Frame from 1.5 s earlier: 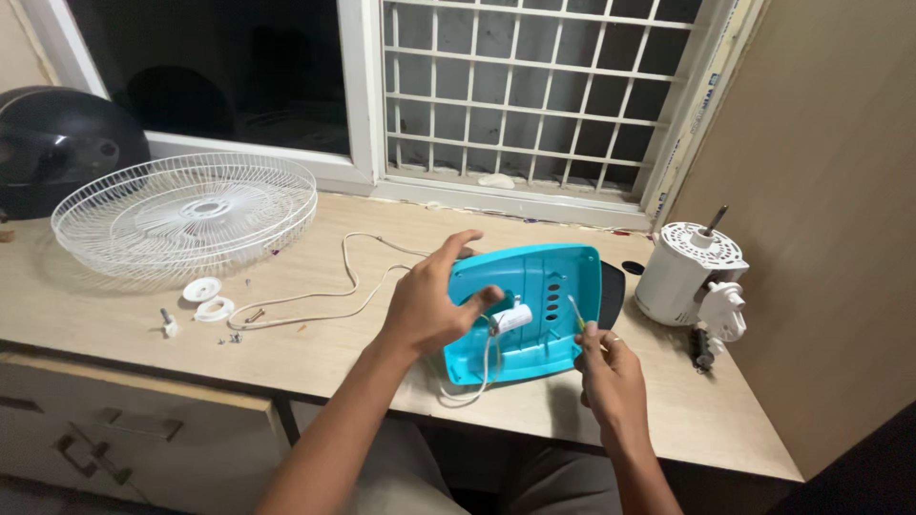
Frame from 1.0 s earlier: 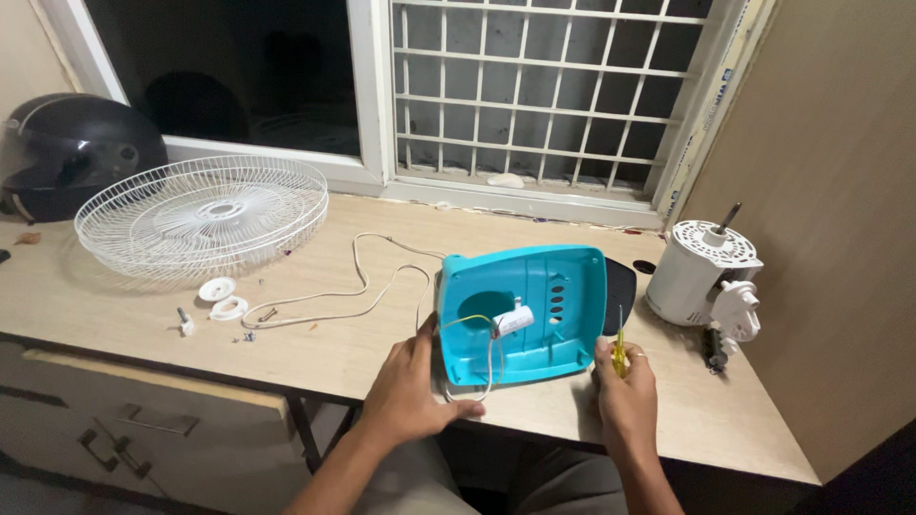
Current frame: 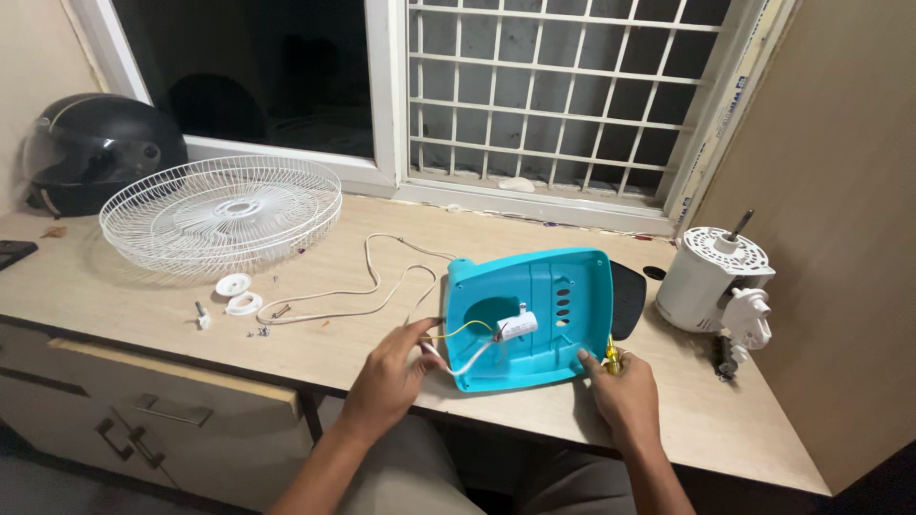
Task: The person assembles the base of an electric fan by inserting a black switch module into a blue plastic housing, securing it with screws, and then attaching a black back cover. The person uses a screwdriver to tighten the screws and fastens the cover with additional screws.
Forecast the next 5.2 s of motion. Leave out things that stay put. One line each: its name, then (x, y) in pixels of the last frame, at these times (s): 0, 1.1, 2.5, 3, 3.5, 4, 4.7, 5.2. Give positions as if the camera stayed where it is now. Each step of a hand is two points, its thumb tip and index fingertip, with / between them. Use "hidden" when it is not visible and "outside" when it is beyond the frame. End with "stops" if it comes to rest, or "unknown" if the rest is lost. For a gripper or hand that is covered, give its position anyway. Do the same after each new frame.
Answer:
blue plastic fan base housing: (528, 319) (522, 319) (475, 311) (470, 309) (470, 308) (469, 308) (493, 304) (490, 304)
yellow-handled screwdriver: (611, 355) (607, 356) (562, 361) (588, 334) (577, 341) (583, 335) (568, 343) (567, 342)
white capacitor with wires: (517, 326) (501, 323) (459, 315) (455, 312) (446, 305) (444, 303) (475, 308) (467, 305)
left hand: (434, 356)/(433, 321) (411, 369)/(413, 334) (416, 361)/(397, 349) (414, 359)/(378, 335) (396, 325)/(380, 295) (392, 316)/(393, 326) (406, 324)/(398, 313) (389, 329)/(393, 324)
right hand: (582, 354)/(593, 367) (582, 352)/(594, 364) (528, 363)/(563, 358) (576, 339)/(582, 341) (570, 343)/(578, 340) (573, 338)/(578, 339) (554, 339)/(568, 340) (553, 340)/(565, 340)

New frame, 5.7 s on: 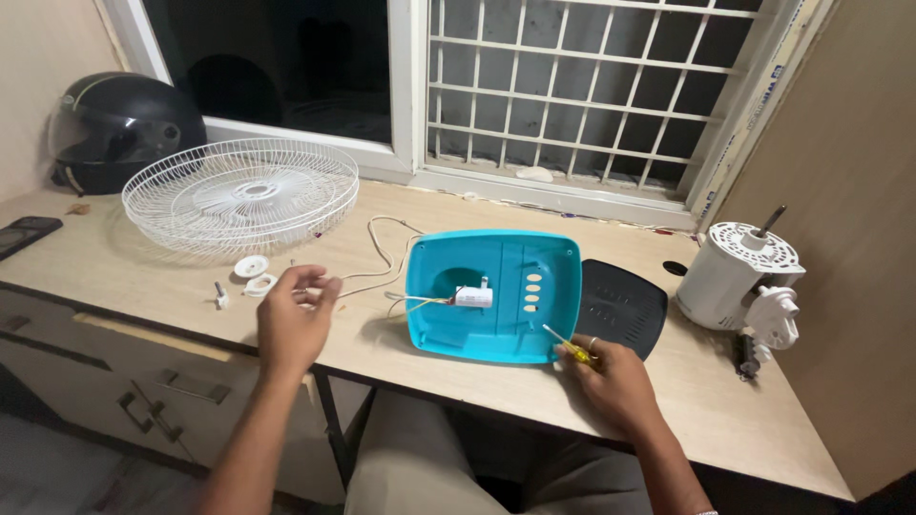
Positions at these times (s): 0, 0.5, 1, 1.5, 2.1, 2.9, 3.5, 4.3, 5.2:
yellow-handled screwdriver: (571, 348) (645, 347) (726, 358) (743, 378) (637, 351) (583, 326) (581, 328) (575, 330) (567, 333)
black switch module: (747, 356) (747, 356) (748, 354) (709, 356) (556, 331) (540, 308) stops
left hand: (340, 281)/(324, 271) (525, 387)/(516, 363) (535, 348)/(527, 337) (531, 357)/(526, 343) (547, 346)/(540, 327) (528, 327)/(525, 322) (527, 322)/(524, 319) (526, 326)/(523, 324) (529, 293)/(524, 287)
right hand: (559, 350)/(563, 342) (630, 340)/(623, 331) (716, 367)/(721, 363) (699, 367)/(701, 362) (590, 342)/(578, 324) (551, 317)/(548, 285) (553, 319)/(549, 277) (550, 325)/(548, 281) (546, 329)/(546, 278)

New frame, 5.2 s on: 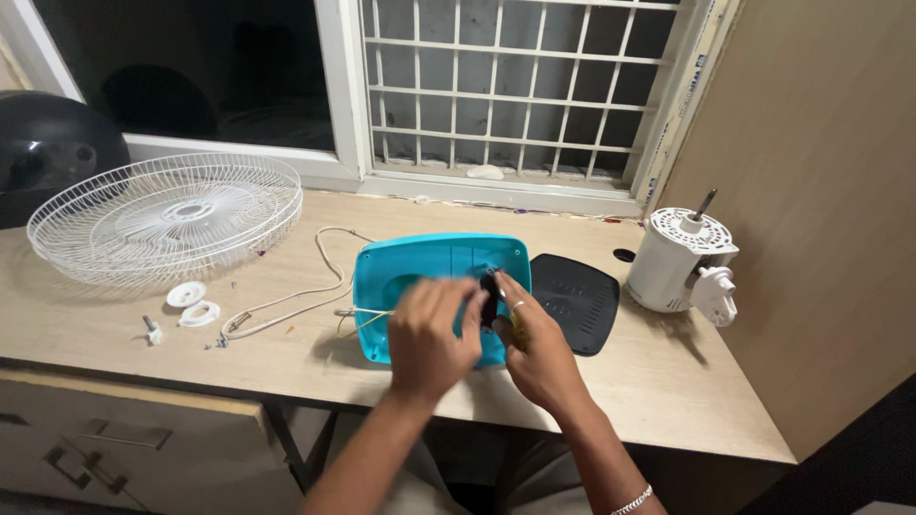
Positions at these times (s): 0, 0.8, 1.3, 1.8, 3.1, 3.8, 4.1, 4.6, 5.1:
yellow-handled screwdriver: (520, 328) (608, 333) (607, 358) (563, 359) (532, 330) stops
left hand: (478, 292)/(472, 286) (491, 296)/(475, 234) (492, 295)/(476, 234) (488, 293)/(475, 232) (479, 293)/(486, 226) (461, 275)/(488, 228) (462, 274)/(488, 228) (468, 293)/(485, 229) (466, 293)/(484, 228)
right hand: (499, 325)/(496, 274) (584, 312)/(576, 296) (585, 339)/(571, 338) (533, 340)/(525, 333) (502, 316)/(506, 332) (505, 315)/(502, 326) (504, 315)/(499, 323) (504, 317)/(501, 325) (504, 316)/(502, 332)

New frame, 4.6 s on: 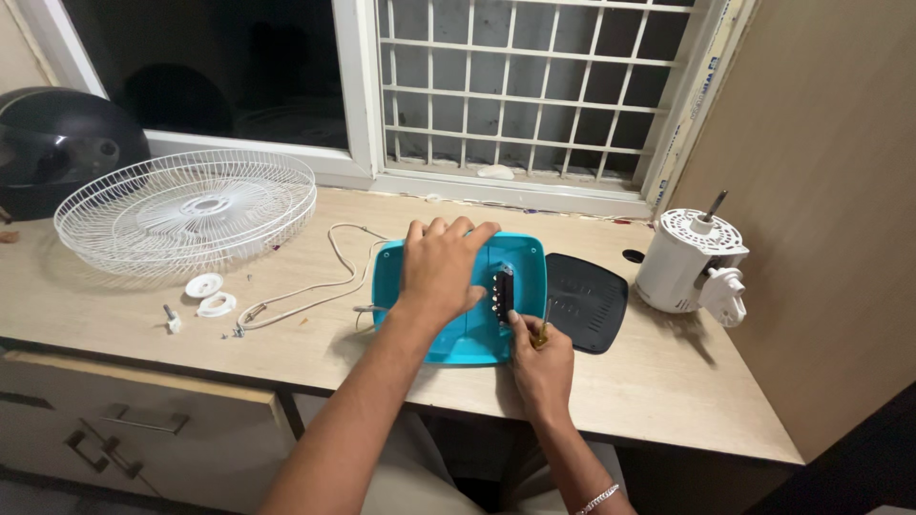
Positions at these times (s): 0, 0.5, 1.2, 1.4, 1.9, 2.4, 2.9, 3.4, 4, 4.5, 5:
yellow-handled screwdriver: (541, 332) (537, 332) (538, 334) (534, 335) (538, 336) (535, 336) (538, 335) (514, 322) (513, 318) (516, 321) (532, 322)
right hand: (512, 315)/(509, 324) (512, 315)/(509, 330) (509, 318)/(505, 327) (509, 318)/(510, 333) (510, 317)/(509, 332) (507, 319)/(505, 326) (511, 319)/(516, 324) (492, 313)/(515, 300) (502, 319)/(517, 298) (498, 321)/(513, 302) (516, 321)/(513, 304)

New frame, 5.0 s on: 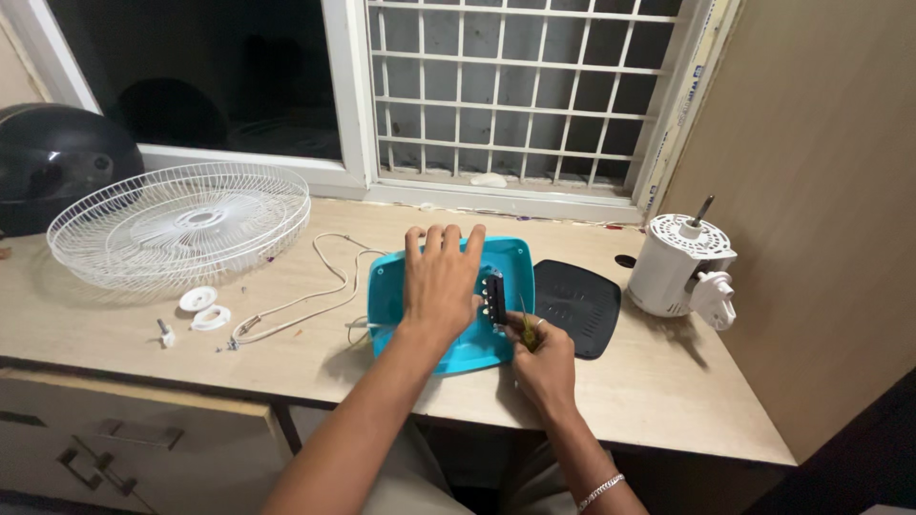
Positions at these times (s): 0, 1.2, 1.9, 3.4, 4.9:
yellow-handled screwdriver: (528, 330) (528, 332) (528, 333) (507, 335) (541, 347)
left hand: (471, 288)/(479, 226) (489, 339)/(485, 323) (489, 334)/(485, 328) (485, 340)/(487, 328) (505, 331)/(493, 324)
right hand: (512, 330)/(509, 313) (506, 320)/(510, 328) (503, 326)/(499, 331) (489, 326)/(507, 301) (516, 331)/(534, 278)

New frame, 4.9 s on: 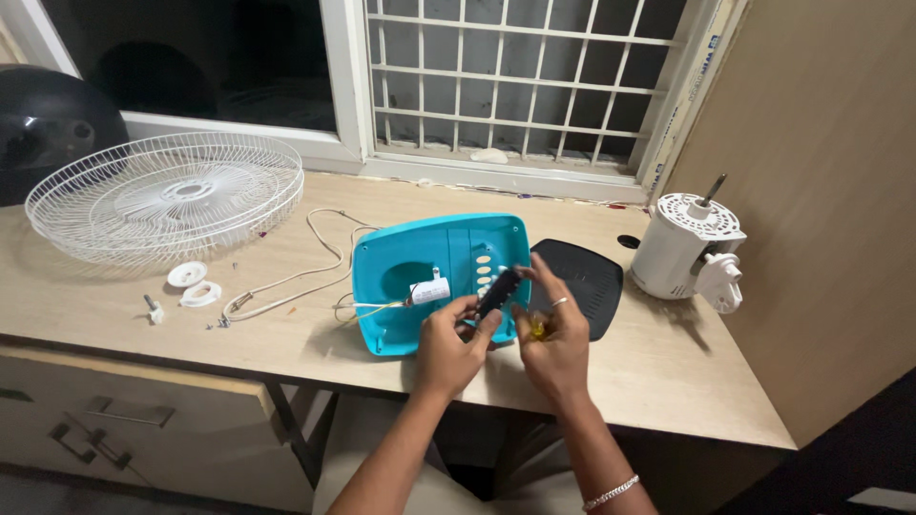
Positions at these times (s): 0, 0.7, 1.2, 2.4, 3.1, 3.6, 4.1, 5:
yellow-handled screwdriver: (540, 329) (527, 298) (517, 292) (517, 287) (545, 323) (505, 350) (442, 352) (442, 358)
left hand: (502, 312)/(490, 304) (495, 324)/(486, 307) (488, 321)/(484, 308) (491, 311)/(486, 317) (491, 313)/(487, 324) (362, 275)/(357, 284) (195, 341)/(195, 315) (222, 321)/(214, 318)
right hand: (514, 312)/(534, 258) (497, 289)/(513, 266) (494, 285)/(506, 267) (495, 281)/(503, 263) (522, 300)/(527, 292) (478, 336)/(476, 336) (420, 359)/(421, 361) (423, 365)/(423, 367)

